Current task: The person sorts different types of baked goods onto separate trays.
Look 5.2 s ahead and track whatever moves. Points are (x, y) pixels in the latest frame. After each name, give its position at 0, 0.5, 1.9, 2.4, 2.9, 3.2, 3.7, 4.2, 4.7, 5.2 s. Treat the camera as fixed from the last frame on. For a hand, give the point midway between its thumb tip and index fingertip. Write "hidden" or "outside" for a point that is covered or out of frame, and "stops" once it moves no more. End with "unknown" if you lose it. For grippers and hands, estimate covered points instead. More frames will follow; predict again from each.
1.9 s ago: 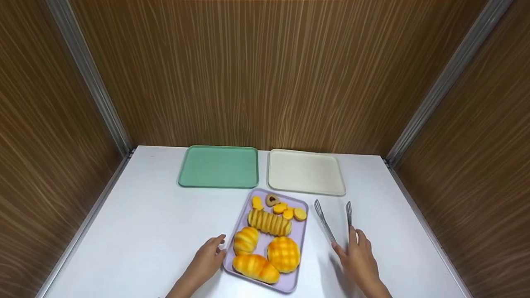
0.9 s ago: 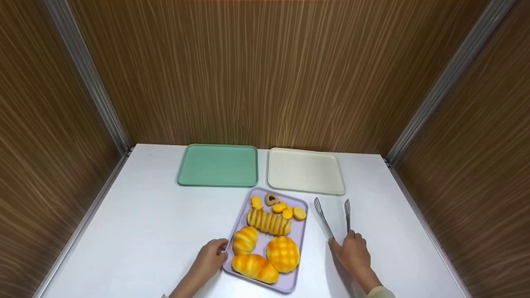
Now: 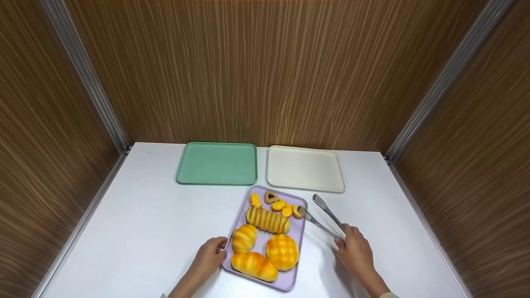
metal tongs: (330, 225) (324, 224) (327, 221) (339, 210) (353, 198) (355, 200) (348, 201) (329, 212) (316, 219) (320, 218)
round cookie: (298, 212) (298, 212) (302, 209) (315, 193) (333, 180) stops
right hand: (344, 228) (339, 227) (342, 223) (352, 211) (364, 201) (365, 203) (361, 205) (341, 215) (329, 221) (334, 220)

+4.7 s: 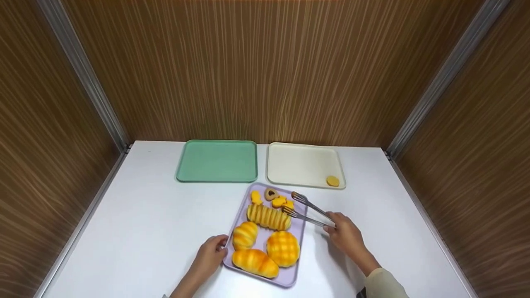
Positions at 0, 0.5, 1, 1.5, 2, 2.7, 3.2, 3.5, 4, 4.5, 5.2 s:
metal tongs: (316, 215) (321, 214) (315, 215) (316, 215) (313, 214) (321, 211) (330, 201) (331, 197) (335, 193) (326, 198) (303, 212)
yellow shaped cookie: (288, 205) (289, 204) (290, 202) (290, 202) (291, 202) (298, 196) (307, 183) (312, 178) (318, 179) stops
right hand: (330, 218) (335, 216) (329, 219) (330, 219) (327, 219) (335, 216) (339, 208) (342, 203) (344, 200) (335, 206) (314, 219)

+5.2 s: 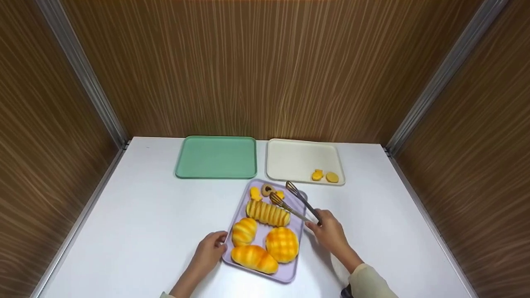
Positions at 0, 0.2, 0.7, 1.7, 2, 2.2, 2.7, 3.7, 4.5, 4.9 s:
metal tongs: (302, 209) (304, 208) (309, 212) (305, 210) (307, 208) (309, 207) (319, 197) (317, 187) (293, 200) (291, 201)
yellow shaped cookie: (278, 196) (278, 196) (281, 194) (283, 194) (285, 192) (288, 189) (298, 180) (303, 173) stops
right hand: (313, 215) (314, 216) (320, 218) (318, 216) (319, 215) (321, 213) (328, 206) (325, 194) (306, 208) (305, 208)

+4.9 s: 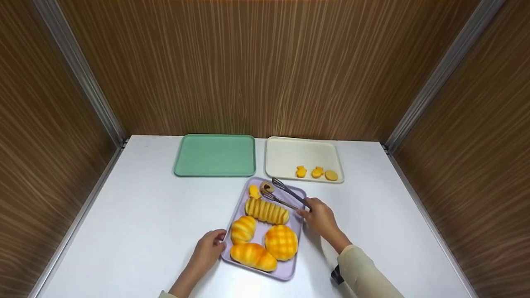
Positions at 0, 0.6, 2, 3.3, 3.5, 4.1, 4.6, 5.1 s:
metal tongs: (290, 199) (287, 197) (306, 185) (287, 192) (283, 194) (284, 195) (280, 196) (277, 195)
brown heart cookie: (267, 187) (266, 188) (285, 172) stops
right hand: (304, 206) (301, 203) (315, 194) (299, 197) (296, 200) (296, 201) (294, 200) (293, 198)

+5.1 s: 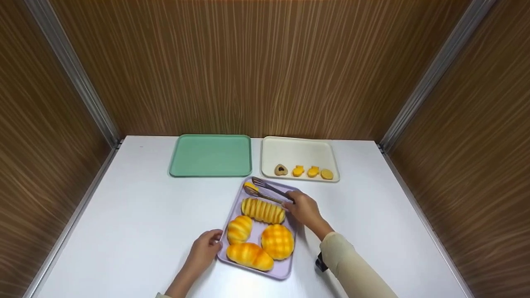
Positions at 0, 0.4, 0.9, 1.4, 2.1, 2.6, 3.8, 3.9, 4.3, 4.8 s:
metal tongs: (273, 195) (274, 195) (280, 196) (289, 189) (304, 173) (306, 170) (295, 208) (295, 212) (293, 216) (293, 218)
yellow oblong cookie: (251, 187) (252, 187) (258, 187) (266, 179) (288, 162) stops
right hand: (289, 198) (289, 199) (294, 199) (301, 195) (313, 181) (314, 180) (311, 212) (311, 214) (310, 218) (310, 220)

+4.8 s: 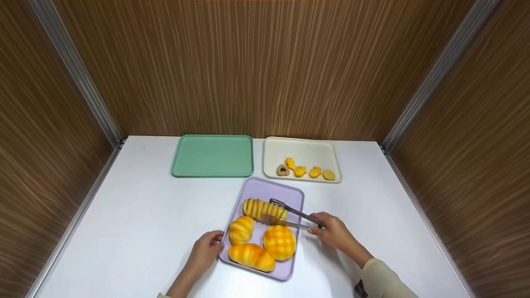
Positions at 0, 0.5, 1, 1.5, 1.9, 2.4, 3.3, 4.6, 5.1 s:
metal tongs: (295, 219) (296, 219) (294, 208) (284, 188) (275, 178) (269, 172) (258, 168) (264, 171) (269, 191)
long ridged bread: (265, 211) (266, 211) (263, 195) (256, 175) (250, 164) (246, 159) (238, 157) stops
right hand: (312, 221) (312, 222) (309, 211) (297, 194) (287, 184) (282, 180) (269, 176) (277, 180) (285, 198)

